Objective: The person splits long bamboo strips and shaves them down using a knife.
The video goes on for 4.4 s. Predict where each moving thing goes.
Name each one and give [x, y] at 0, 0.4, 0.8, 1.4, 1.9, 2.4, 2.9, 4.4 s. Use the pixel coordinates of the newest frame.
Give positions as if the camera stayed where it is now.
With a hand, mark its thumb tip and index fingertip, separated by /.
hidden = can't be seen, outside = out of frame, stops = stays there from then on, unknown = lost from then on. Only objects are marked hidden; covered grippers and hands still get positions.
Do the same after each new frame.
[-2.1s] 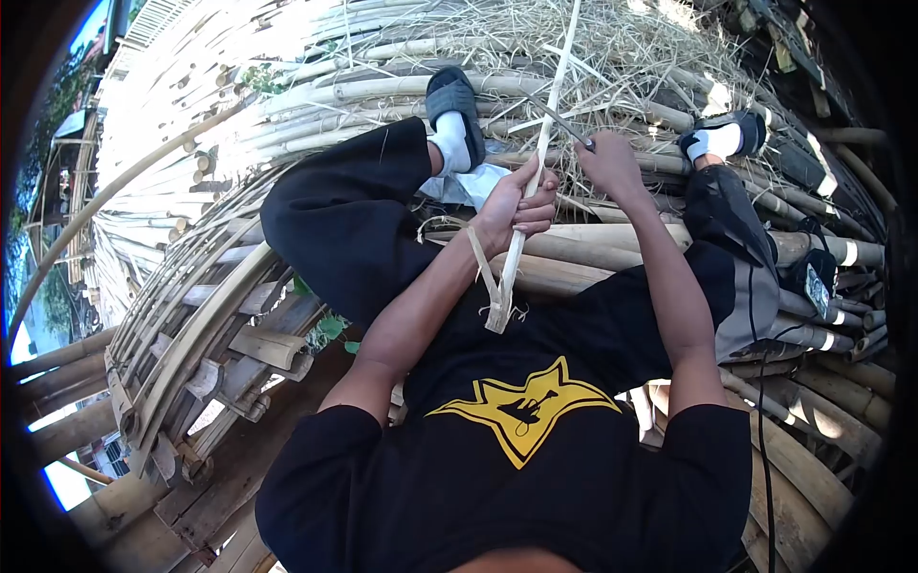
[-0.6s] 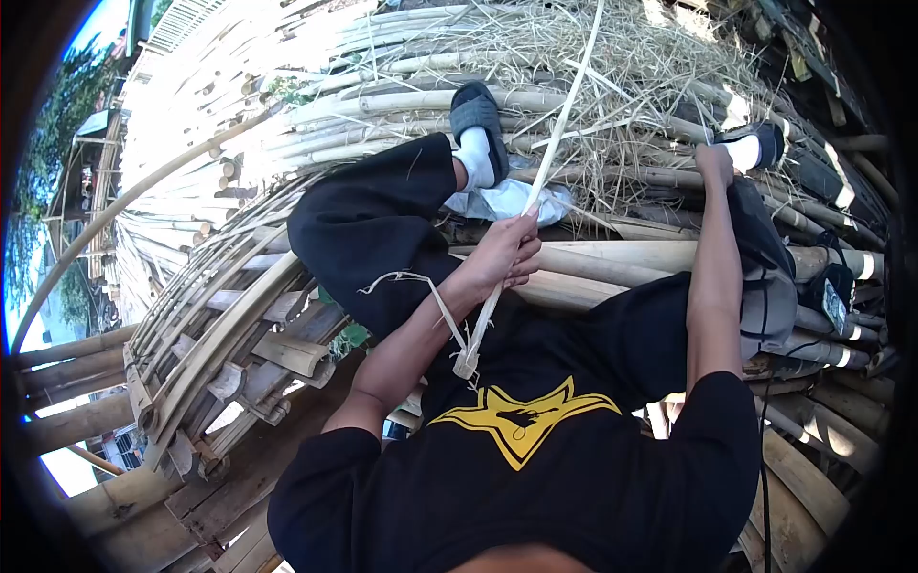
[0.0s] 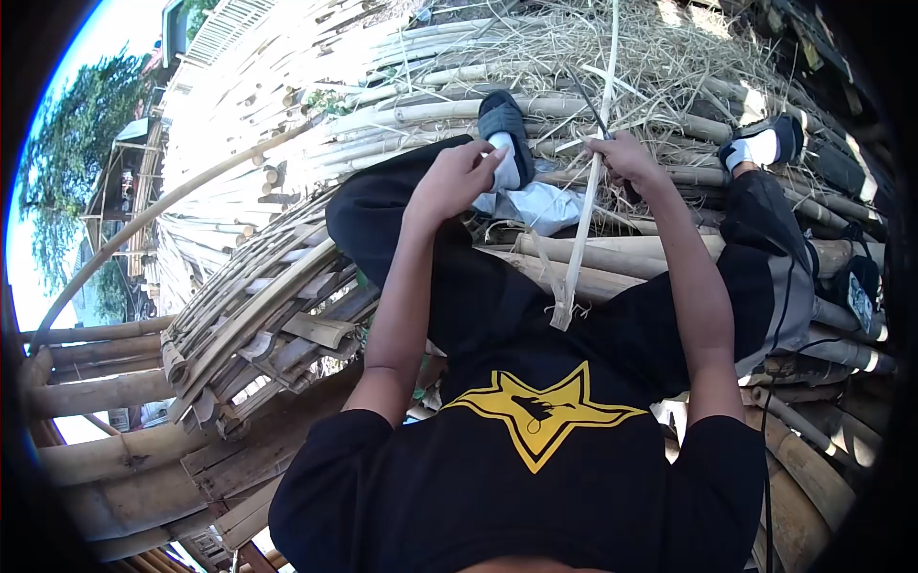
long split bamboo strip: [598, 150] [615, 122] [619, 109] [615, 123] [611, 127] [611, 139] [594, 138] [615, 151]
knife with dark handle: [600, 123] [608, 108] [609, 104] [606, 125] [599, 132] [603, 148] [594, 127] [610, 143]
left hand: [503, 152]/[493, 161] [378, 152]/[362, 159] [400, 79]/[386, 87] [421, 70]/[413, 78] [411, 77]/[408, 98] [407, 77]/[403, 90] [411, 126]/[419, 152] [413, 70]/[403, 71]
right hand: [586, 142]/[595, 158] [609, 126]/[615, 133] [615, 120]/[619, 125] [602, 137]/[615, 149] [597, 152]/[608, 163] [593, 153]/[609, 170] [583, 139]/[597, 152] [602, 153]/[618, 169]

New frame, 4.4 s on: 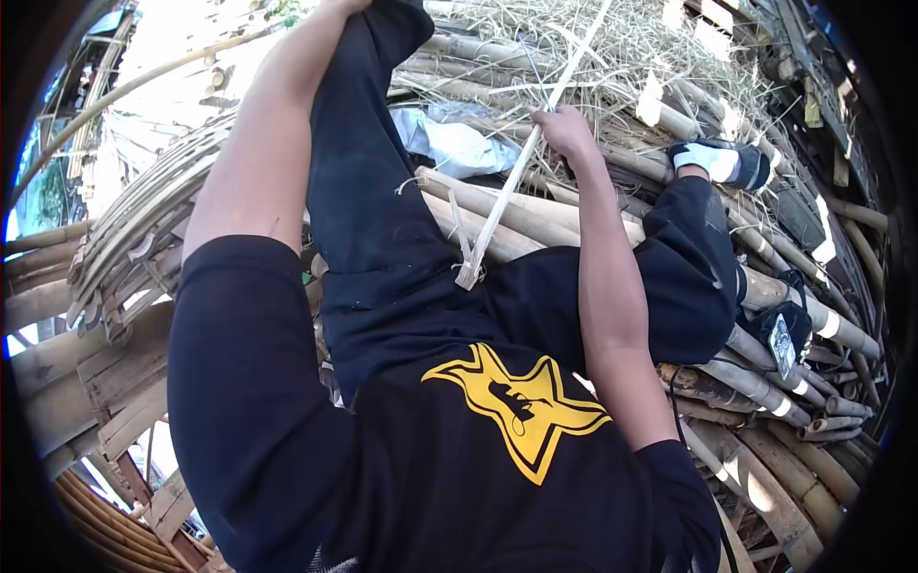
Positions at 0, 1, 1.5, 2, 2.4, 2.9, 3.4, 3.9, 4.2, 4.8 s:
long split bamboo strip: [548, 109] [561, 109] [546, 108] [562, 95] [571, 85] [569, 105] [558, 111] [537, 88] [489, 87] [486, 86]
knife with dark handle: [545, 100] [559, 105] [541, 109] [575, 68] [584, 57] [584, 125] [578, 128] [555, 61] [529, 88] [507, 117]
left hand: outside [413, 51]/[422, 42] [395, 54]/[401, 45] [356, 265]/[345, 265] [442, 115]/[440, 95] [424, 167]/[404, 181] [440, 244]/[422, 247] [486, 62]/[472, 82] [484, 119]/[493, 127] [478, 113]/[484, 124]
right hand: [532, 107]/[546, 128] [543, 110]/[558, 134] [527, 118]/[543, 134] [551, 77]/[557, 101] [564, 69]/[563, 88] [573, 75]/[569, 75] [565, 72]/[554, 80] [529, 65]/[533, 89] [510, 87]/[522, 113] [509, 130]/[527, 140]

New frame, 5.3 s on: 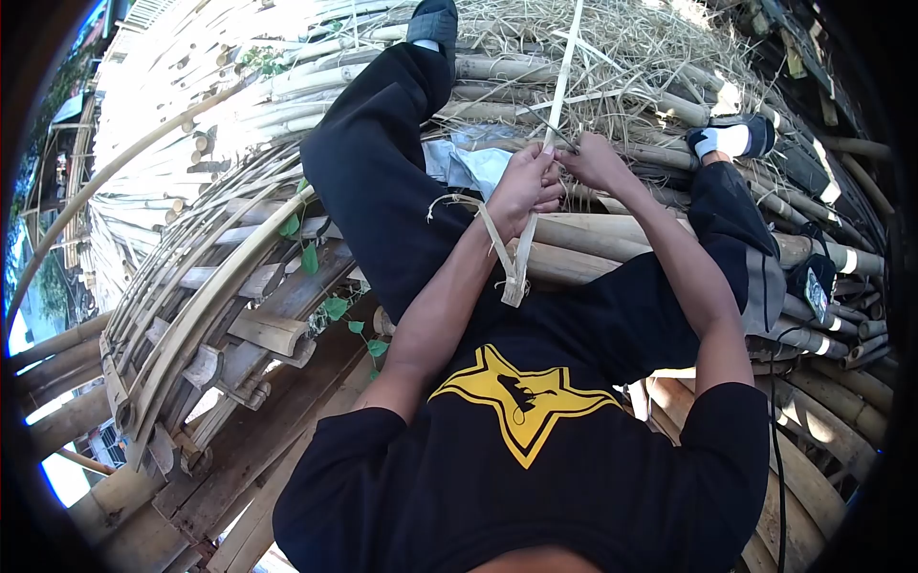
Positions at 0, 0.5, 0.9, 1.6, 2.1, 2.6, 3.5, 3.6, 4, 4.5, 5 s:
long split bamboo strip: [554, 122] [552, 124] [567, 127] [567, 128] [581, 119] [564, 117] [596, 148] [593, 149] [587, 143] [582, 149] [584, 150]
knife with dark handle: [565, 142] [555, 145] [603, 105] [588, 100] [602, 81] [646, 52] [595, 129] [591, 131] [585, 139] stops
left hand: [552, 147]/[560, 158] [553, 150]/[557, 161] [560, 154]/[565, 164] [558, 156]/[564, 171] [570, 149]/[578, 162] [569, 151]/[573, 164] [381, 79]/[378, 85] [383, 77]/[380, 82] [362, 53]/[360, 60] [372, 64]/[357, 55] [395, 33]/[386, 40]
right hand: [563, 157]/[577, 164] [568, 151]/[579, 146] [614, 120]/[625, 121] [598, 106]/[607, 109] [620, 91]/[624, 92] [635, 63]/[644, 97] [584, 152]/[596, 168] [580, 153]/[593, 169] [572, 156]/[586, 175] stops

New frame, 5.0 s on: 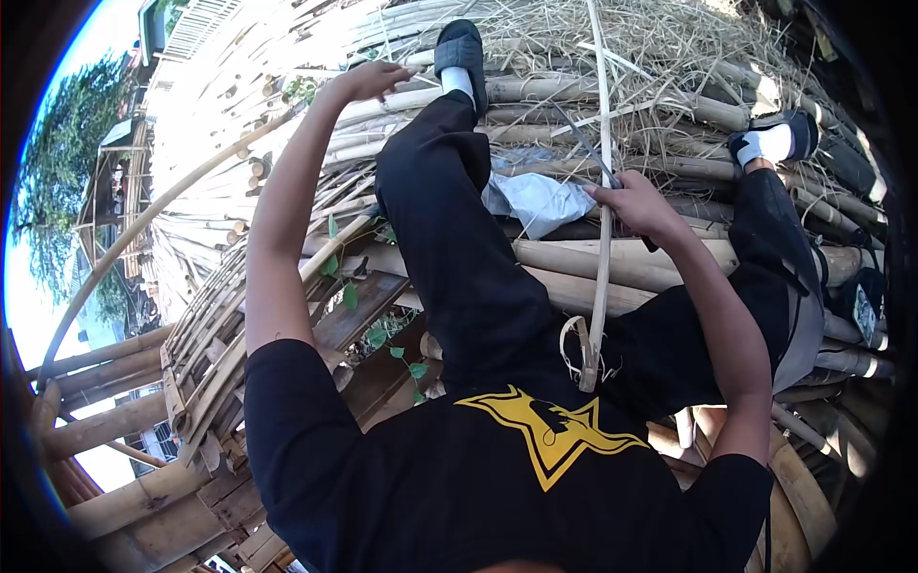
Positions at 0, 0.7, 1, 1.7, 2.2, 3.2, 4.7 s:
long split bamboo strip: [607, 179] [613, 180] [629, 176] [606, 174] [581, 131] [536, 207] [543, 210]
knife with dark handle: [604, 168] [612, 156] [631, 138] [629, 139] [619, 150] [553, 229] [585, 177]
left hand: [410, 72]/[405, 78] [502, 242]/[506, 200] [478, 260]/[476, 216] [626, 216]/[621, 221] [582, 158]/[599, 169] [538, 263]/[552, 276] [547, 252]/[548, 262]
right hand: [590, 189]/[608, 210] [595, 177]/[614, 197] [610, 163]/[635, 183] [606, 160]/[599, 170] [606, 166]/[605, 171] [574, 237]/[595, 234] [604, 180]/[621, 178]

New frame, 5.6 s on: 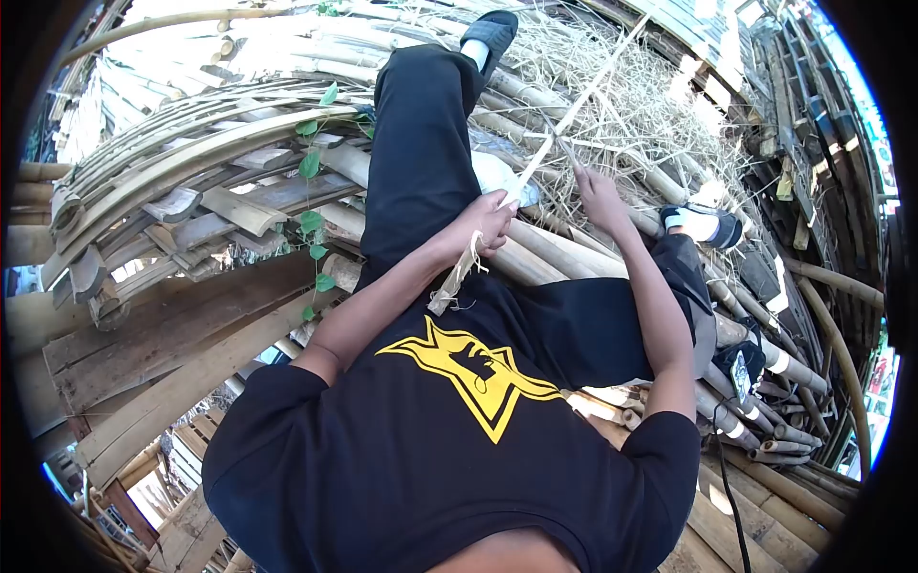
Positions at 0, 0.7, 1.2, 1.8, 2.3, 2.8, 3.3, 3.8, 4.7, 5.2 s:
long split bamboo strip: [538, 158] [569, 136] [591, 162] [582, 159] [577, 164] [572, 164] [567, 164] [563, 168] [572, 162] [567, 161]
knife with dark handle: [568, 155] [596, 145] [627, 146] [616, 138] [612, 147] [590, 152] [574, 159] [548, 176] [572, 144] [578, 141]
left hand: [519, 204]/[516, 214] [549, 172]/[540, 174] [547, 195]/[535, 205] [543, 194]/[531, 207] [540, 204]/[525, 223] [536, 202]/[520, 220] [530, 203]/[519, 224] [518, 207]/[509, 225] [528, 198]/[517, 217] [526, 198]/[517, 217]
right hand: [577, 171]/[583, 188] [582, 156]/[590, 178] [622, 155]/[626, 161] [625, 154]/[629, 161] [609, 165]/[618, 169] [604, 174]/[612, 179] [603, 176]/[608, 182] [583, 185]/[590, 185] [562, 180]/[557, 188] [555, 184]/[556, 196]

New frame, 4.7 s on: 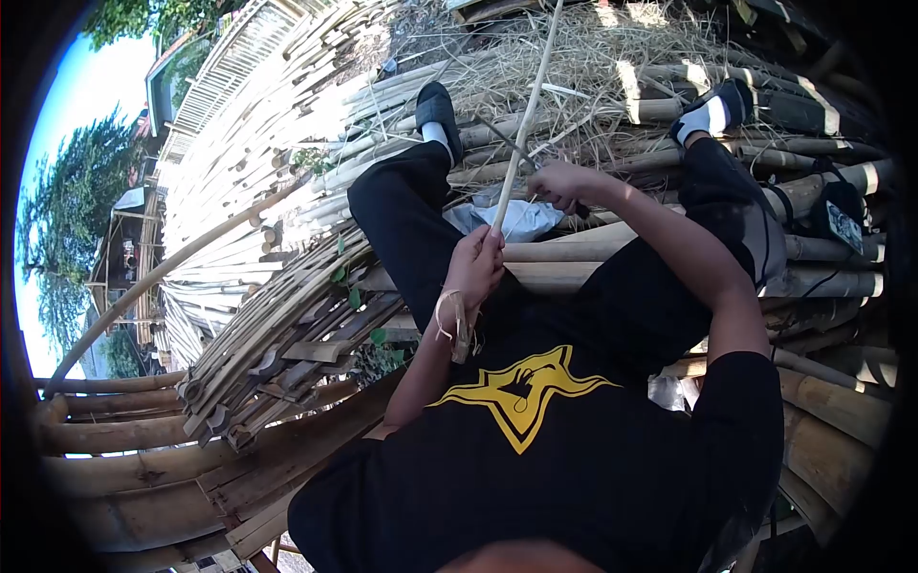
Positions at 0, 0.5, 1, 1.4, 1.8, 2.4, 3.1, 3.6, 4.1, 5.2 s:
long split bamboo strip: [511, 175] [504, 178] [502, 178] [504, 183] [497, 196] [529, 190] [527, 192] [528, 191] [527, 193] [514, 176]
knife with dark handle: [522, 153] [522, 149] [529, 146] [546, 137] [534, 166] [534, 171] [536, 169] [539, 168] [539, 168] [543, 148]
left hand: [498, 229]/[503, 248] [495, 230]/[500, 249] [493, 231]/[499, 250] [495, 231]/[500, 250] [484, 246]/[490, 264] [524, 190]/[513, 196] [511, 162]/[526, 179] [527, 162]/[540, 180] [529, 165]/[537, 184] [515, 182]/[526, 193]
right hand: [537, 188]/[542, 196] [532, 195]/[541, 204] [540, 187]/[551, 198] [557, 163]/[566, 166] [539, 188]/[552, 195] [545, 183]/[554, 188] [550, 185]/[563, 183] [556, 183]/[570, 188] [556, 186]/[573, 189] [549, 161]/[566, 160]

